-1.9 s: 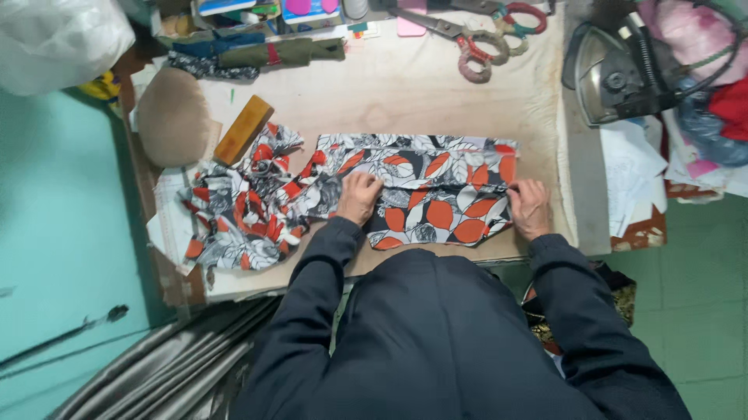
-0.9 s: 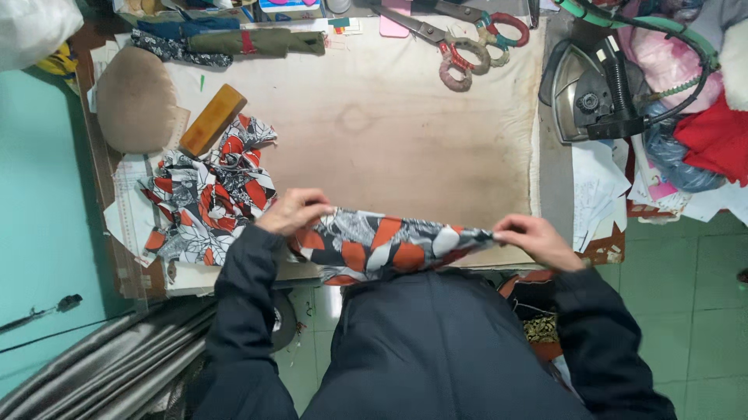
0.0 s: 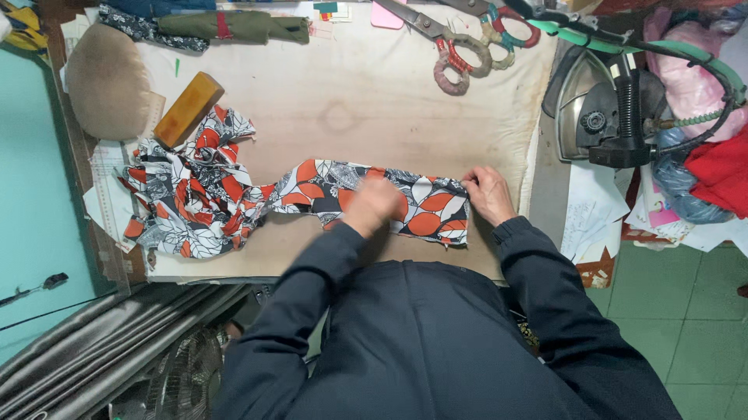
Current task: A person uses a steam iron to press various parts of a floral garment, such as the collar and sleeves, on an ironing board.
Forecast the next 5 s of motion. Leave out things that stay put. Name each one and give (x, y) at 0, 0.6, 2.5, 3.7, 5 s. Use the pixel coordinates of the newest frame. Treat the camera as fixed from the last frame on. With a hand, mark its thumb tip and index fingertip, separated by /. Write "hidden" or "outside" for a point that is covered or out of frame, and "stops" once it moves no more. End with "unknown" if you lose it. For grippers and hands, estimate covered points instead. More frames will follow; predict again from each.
red, black and white floral garment: (302, 192) (300, 194) (325, 188) (319, 191) (280, 189)
steam iron with green hose: (602, 117) (602, 117) (602, 117) (404, 182) (369, 180)
left hand: (392, 197)/(391, 191) (429, 228)/(421, 222) (336, 157)/(322, 155) (327, 153)/(319, 157) (274, 205)/(250, 187)
right hand: (463, 183)/(466, 182) (463, 184)/(466, 180) (557, 118)/(578, 109) (398, 189)/(411, 175) (367, 189)/(379, 174)

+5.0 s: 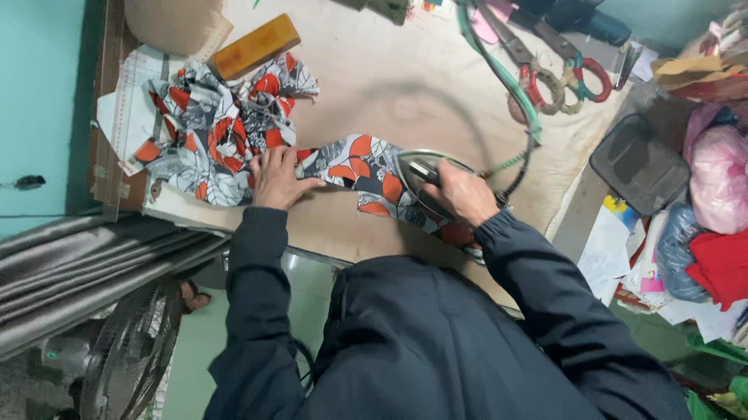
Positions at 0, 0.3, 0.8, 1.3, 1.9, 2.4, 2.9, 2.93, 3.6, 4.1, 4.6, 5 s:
red, black and white floral garment: (327, 161) (319, 149) (321, 146) (340, 146) (344, 148) (337, 152) (330, 147) (332, 149) (357, 150) (354, 147) (407, 52) (376, 115)
steam iron with green hose: (435, 181) (394, 190) (484, 211) (489, 219) (520, 240) (575, 243) (625, 203) (629, 200) (642, 210) stops
left hand: (317, 176)/(296, 149) (285, 151)/(288, 142) (364, 199)/(370, 184) (417, 184)/(420, 168) (408, 173)/(405, 150) (327, 199)/(324, 186) (251, 189)/(250, 184) (246, 185)/(246, 179) (243, 23)/outside (322, 144)/(311, 143) (314, 24)/outside (319, 118)/(317, 105)
right hand: (426, 188)/(441, 178) (386, 201)/(401, 186) (477, 210)/(499, 207) (482, 220)/(501, 212) (508, 247)/(529, 243) (579, 222)/(584, 231) unknown

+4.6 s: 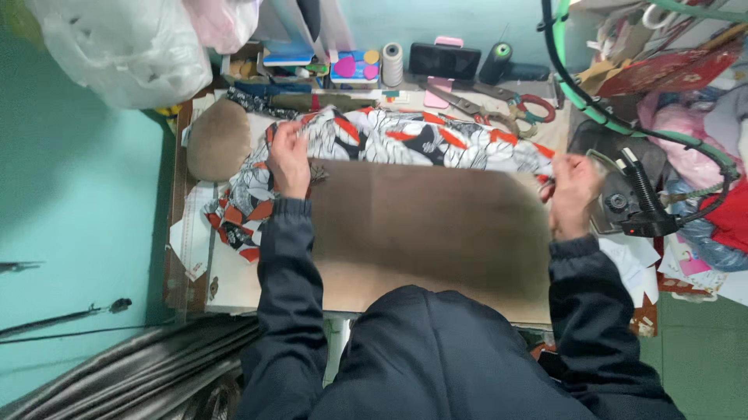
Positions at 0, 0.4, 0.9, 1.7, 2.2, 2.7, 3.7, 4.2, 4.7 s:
red, black and white floral garment: (374, 138) (373, 190) (369, 197) (368, 195) (362, 192) (382, 159) (364, 218) (370, 214) (373, 218)
left hand: (308, 140)/(304, 127) (330, 206)/(327, 196) (332, 219)/(328, 219) (336, 222)/(330, 221) (334, 203)/(335, 206) (336, 183)/(334, 180) (324, 242)/(318, 243) (402, 249)/(394, 230) (484, 273)/(489, 250)
right hand: (557, 156)/(555, 160) (519, 224)/(521, 225) (511, 242)/(510, 252) (504, 234)/(505, 245) (514, 211)/(512, 215) (548, 202)/(548, 206) (498, 284)/(505, 285) (462, 299)/(475, 262) (475, 293)/(492, 255)

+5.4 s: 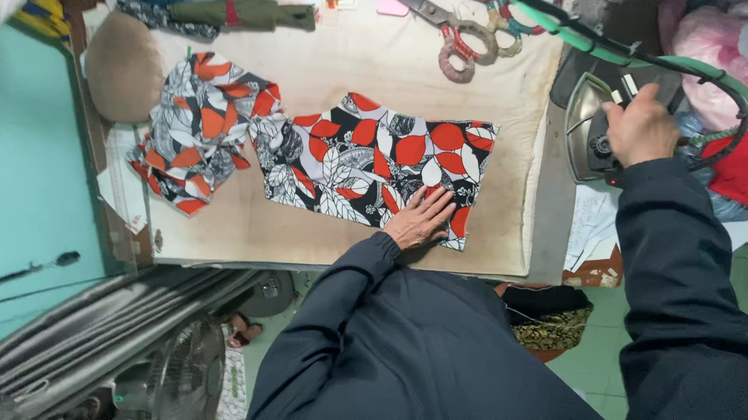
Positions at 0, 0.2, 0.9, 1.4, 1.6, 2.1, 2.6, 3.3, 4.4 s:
red, black and white floral garment: (316, 157) (310, 157) (300, 156) (293, 155) (293, 157) (293, 156) (283, 153) (298, 154) (271, 147)
steam iron with green hose: (608, 134) (607, 132) (418, 208) (439, 180) (446, 171) (379, 201) (360, 178) (317, 182) (296, 155)
left hand: (449, 234)/(456, 203) (447, 230)/(450, 200) (370, 201)/(359, 178) (368, 200)/(354, 176) (368, 201)/(353, 178) (316, 188)/(311, 177) (305, 194)/(302, 177) (316, 118)/(315, 111) (251, 120)/(226, 91)
right hand: (607, 105)/(646, 100) (605, 117)/(650, 93) (414, 216)/(429, 203) (438, 193)/(455, 175) (451, 179)/(469, 164) (384, 206)/(398, 188) (357, 180)/(379, 170) (309, 185)/(327, 180) (295, 155)/(317, 150)

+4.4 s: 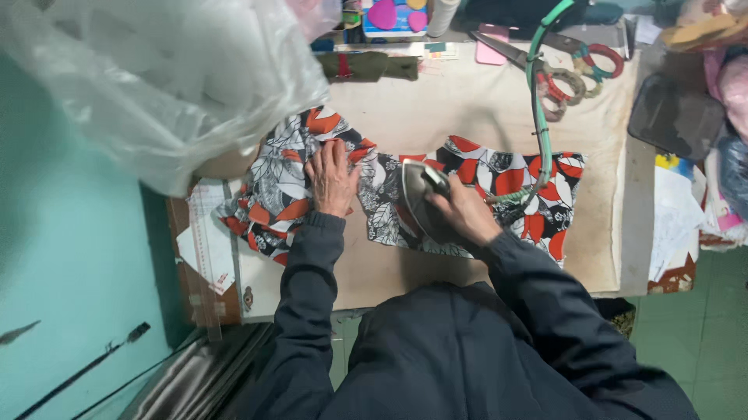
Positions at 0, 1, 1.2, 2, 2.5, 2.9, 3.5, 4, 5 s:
red, black and white floral garment: (392, 192) (401, 184) (399, 178) (403, 188) stops
steam iron with green hose: (432, 201) (407, 231) (400, 232) (394, 223) (398, 242) (426, 250) (403, 239) (390, 247) (427, 256)
left hand: (359, 166)/(341, 140) (361, 210)/(365, 207) (354, 199)/(361, 191) (362, 238)/(358, 236) (340, 242)/(343, 236) (369, 230)/(362, 229) (365, 237)/(360, 236) (317, 266)/(316, 262) (362, 247)/(359, 245)
right hand: (427, 200)/(443, 193) (407, 243)/(418, 228) (395, 238)/(409, 224) (388, 228)/(402, 211) (404, 248)/(398, 228) (428, 265)/(434, 246) (399, 246)/(412, 232) (386, 261)/(396, 239) (423, 272)/(434, 251)

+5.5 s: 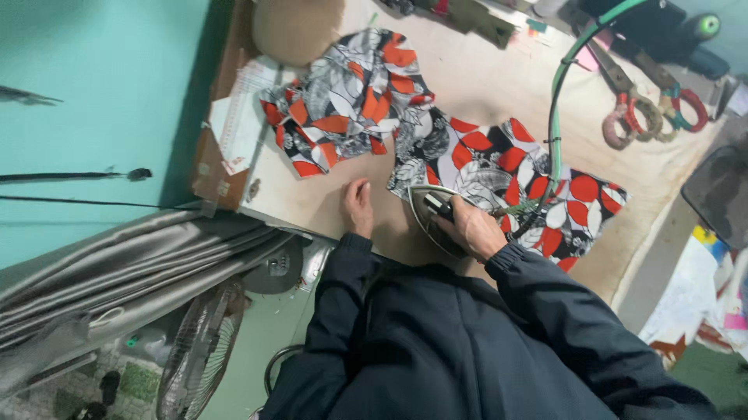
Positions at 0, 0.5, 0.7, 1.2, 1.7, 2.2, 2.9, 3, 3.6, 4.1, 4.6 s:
steam iron with green hose: (444, 216) (404, 195) (406, 202) (546, 273) (527, 259) (456, 210) (500, 211) (486, 203) (511, 190) (543, 178) (536, 248)
left hand: (366, 183)/(366, 181) (341, 203)/(341, 199) (352, 191)/(356, 191) (409, 177)/(400, 163) (396, 178)/(390, 170) (395, 180)/(385, 170) (436, 190)/(438, 178) (430, 189)/(433, 176) (431, 189)/(432, 176) (433, 190)/(434, 178) (439, 193)/(437, 182)
right hand: (435, 223)/(452, 210) (391, 200)/(410, 190) (400, 208)/(410, 202) (543, 296)/(554, 275) (523, 274)/(537, 259) (434, 219)/(452, 211) (502, 217)/(503, 210) (486, 207)/(490, 200) (507, 199)/(524, 188) (538, 181)/(554, 174) (538, 261)/(548, 244)

